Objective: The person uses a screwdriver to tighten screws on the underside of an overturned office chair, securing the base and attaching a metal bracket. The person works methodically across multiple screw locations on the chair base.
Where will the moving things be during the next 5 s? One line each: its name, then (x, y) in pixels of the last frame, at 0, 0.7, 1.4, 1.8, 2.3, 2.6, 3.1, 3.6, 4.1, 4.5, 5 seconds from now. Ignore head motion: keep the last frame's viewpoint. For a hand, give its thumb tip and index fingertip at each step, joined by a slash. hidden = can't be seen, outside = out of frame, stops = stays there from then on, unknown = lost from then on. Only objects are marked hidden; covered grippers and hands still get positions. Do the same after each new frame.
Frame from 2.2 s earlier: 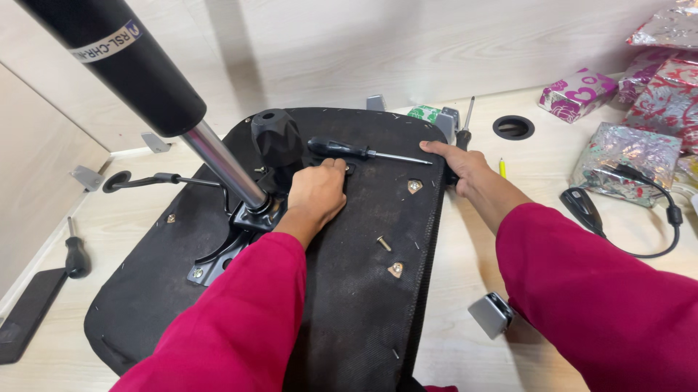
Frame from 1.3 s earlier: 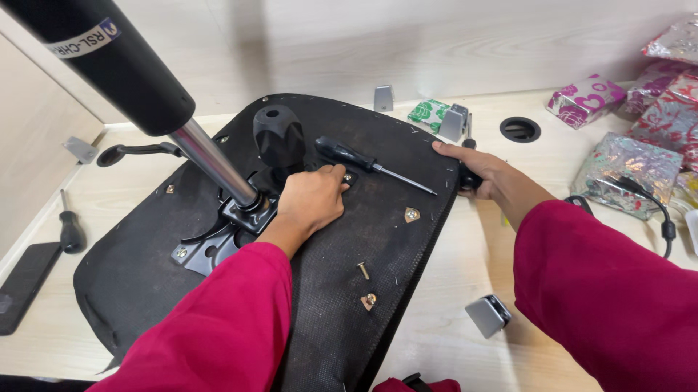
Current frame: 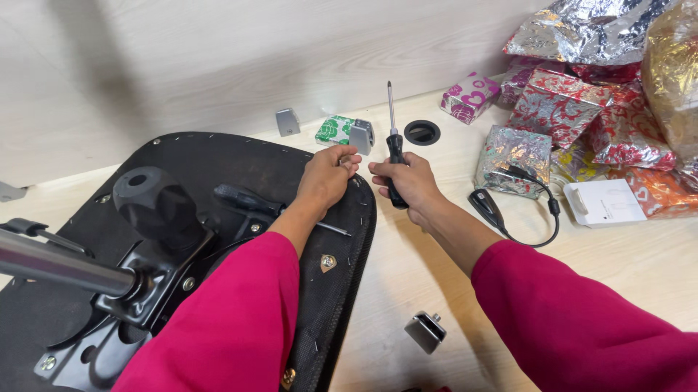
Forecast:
black-handled Phillips screwdriver: (395, 143) (377, 147) (384, 148) (375, 149) (369, 153) (367, 158) (367, 160) (369, 162) stops
small metal screw: hidden hidden (322, 166) (334, 168) (344, 175) (344, 177) (349, 181) stops
left hand: (348, 160)/(354, 151) (350, 172)/(355, 159) (330, 167)/(321, 157) (338, 172)/(335, 160) (347, 177)/(345, 164) (346, 177)/(342, 169) (343, 181)/(356, 172) (349, 182)/(354, 169) (349, 182)/(359, 169) (360, 183)/(366, 172) (350, 179)/(355, 168)
right hand: (373, 166)/(385, 165) (361, 172)/(373, 170) (368, 173)/(375, 171) (362, 181)/(374, 173) (358, 183)/(371, 180) (356, 182)/(368, 183) (356, 182)/(369, 185) (357, 184)/(373, 186) stops

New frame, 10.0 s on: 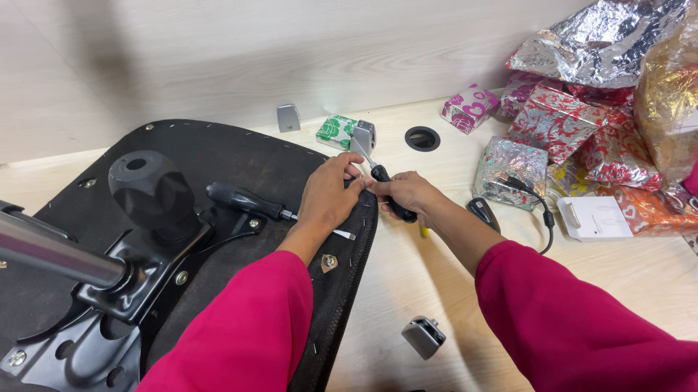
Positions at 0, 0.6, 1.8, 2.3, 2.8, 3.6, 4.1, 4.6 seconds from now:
black-handled Phillips screwdriver: (381, 174) (380, 174) (371, 133) (388, 115) (387, 116) (380, 115) stops
right hand: (368, 184)/(380, 197) (366, 184)/(381, 197) (381, 142)/(401, 116) (386, 91)/(410, 63) (383, 85)/(408, 50) (376, 80)/(399, 50) (373, 80)/(396, 49) (370, 82)/(400, 24)

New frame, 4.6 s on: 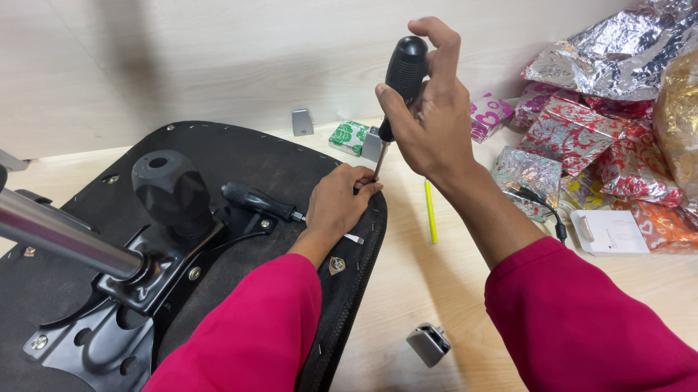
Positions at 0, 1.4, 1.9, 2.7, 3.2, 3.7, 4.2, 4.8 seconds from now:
black-handled Phillips screwdriver: (393, 119) (380, 122) (377, 124) (387, 120) (383, 122) stops
right hand: (385, 87)/(416, 32) (367, 63)/(395, 47) (356, 72)/(377, 62) (376, 69)/(409, 58) (400, 83)/(381, 52) (352, 81)/(392, 60) (359, 77)/(405, 65) (367, 76)/(411, 66)

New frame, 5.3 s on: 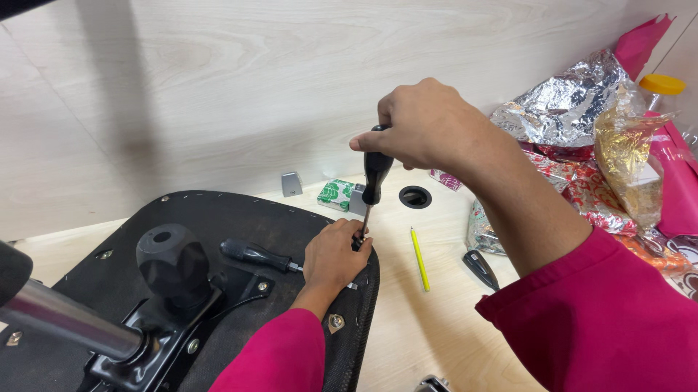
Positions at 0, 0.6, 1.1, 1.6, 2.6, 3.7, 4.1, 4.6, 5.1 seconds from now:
right hand: (362, 147)/(397, 145) (359, 146)/(387, 139) (370, 153)/(372, 131) (383, 162)/(362, 146) (352, 150)/(384, 126) (354, 147)/(383, 134) (382, 159)/(362, 136) (384, 168)/(371, 144) (382, 156)/(361, 136)

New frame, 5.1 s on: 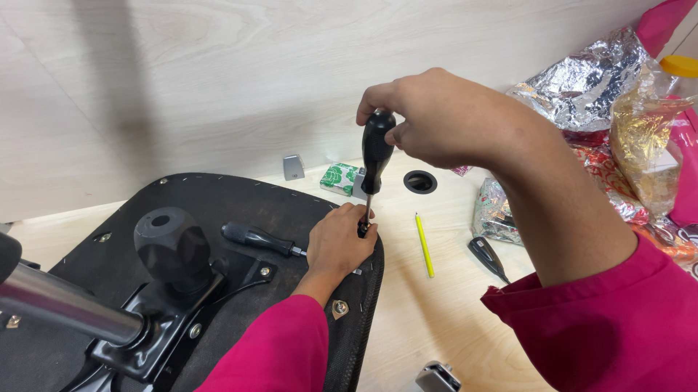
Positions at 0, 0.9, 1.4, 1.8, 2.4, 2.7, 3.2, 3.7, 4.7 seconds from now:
black-handled Phillips screwdriver: (372, 175) (384, 176) (378, 176) (382, 174) (387, 175) (379, 177) (380, 177) (388, 174) (387, 174)
right hand: (393, 138)/(370, 117) (382, 137)/(396, 118) (377, 143)/(387, 117) (383, 130)/(407, 119) (380, 137)/(416, 128) (399, 152)/(373, 135) (399, 157)/(375, 129) (393, 150)/(390, 109) (380, 135)/(414, 129)

